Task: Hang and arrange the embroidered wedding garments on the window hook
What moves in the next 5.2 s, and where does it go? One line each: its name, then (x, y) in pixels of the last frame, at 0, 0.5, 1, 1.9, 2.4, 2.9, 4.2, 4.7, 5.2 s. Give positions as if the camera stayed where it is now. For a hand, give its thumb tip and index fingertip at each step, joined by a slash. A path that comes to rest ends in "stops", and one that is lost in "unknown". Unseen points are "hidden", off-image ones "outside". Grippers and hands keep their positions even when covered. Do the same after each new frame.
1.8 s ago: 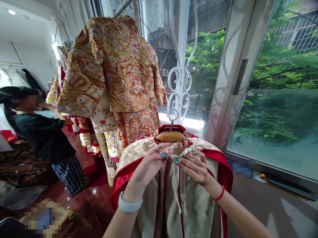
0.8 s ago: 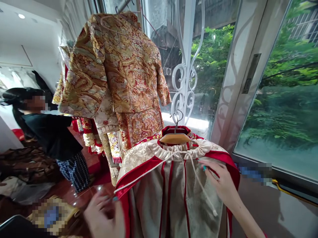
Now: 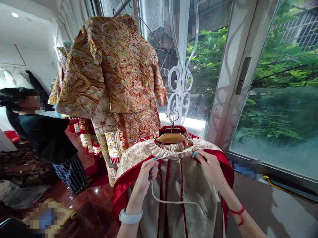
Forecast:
cream drawstring skirt with red trim: (174, 188) (173, 189) (175, 188) (174, 190) (174, 192) (173, 194) (183, 194) (181, 189) (184, 183)
left hand: (157, 159)/(153, 169) (165, 157)/(167, 148) (173, 150)/(179, 149) (164, 154)/(164, 157) (162, 159)/(164, 160) (162, 165)/(165, 161) (132, 154)/(134, 149) (189, 149)/(194, 141) (190, 137)/(187, 139)
right hand: (197, 154)/(192, 155) (191, 147)/(186, 148) (176, 151)/(174, 156) (194, 140)/(197, 145) (208, 142)/(208, 145) (215, 145)/(218, 150) (243, 143)/(241, 147) (231, 169)/(223, 159) (253, 150)/(241, 145)

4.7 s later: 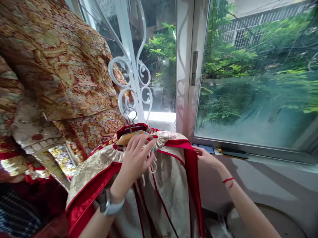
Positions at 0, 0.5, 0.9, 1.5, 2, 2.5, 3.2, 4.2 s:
cream drawstring skirt with red trim: (147, 190) (149, 183) (152, 180) (143, 178) (142, 181) (144, 180) (147, 186) (152, 188)
left hand: (149, 148)/(153, 139) (152, 135)/(151, 138) (153, 133)/(152, 138) (148, 137)/(149, 142) (148, 137)/(150, 141) (150, 136)/(151, 139) (151, 135)/(152, 138) (145, 138)/(144, 131)
right hand: (192, 155)/(186, 148) (204, 135)/(197, 132) (215, 162)/(206, 153) (186, 161)/(181, 153) (183, 171)/(178, 164) (181, 177)/(180, 162) (178, 157)/(172, 143) (185, 135)/(182, 131)

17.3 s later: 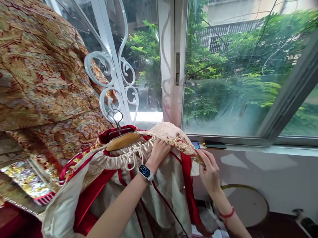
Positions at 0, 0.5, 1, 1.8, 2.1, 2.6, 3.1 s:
cream sequined embroidered jacket: (169, 138) (177, 140) (164, 161) (156, 165) (161, 165) (157, 167) (161, 164)
right hand: (204, 161)/(196, 147) (225, 171)/(215, 165) (166, 202)/(161, 174) (178, 145)/(178, 134) (148, 128)/(146, 134) (145, 145)/(133, 135) (146, 129)/(142, 130)

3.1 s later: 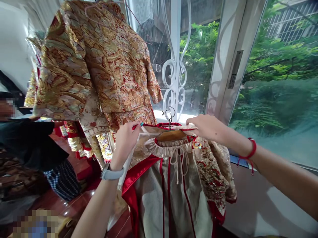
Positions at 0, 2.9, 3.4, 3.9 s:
cream sequined embroidered jacket: (209, 165) (167, 171) stops
right hand: (194, 127)/(188, 127) (202, 191)/(208, 187) unknown

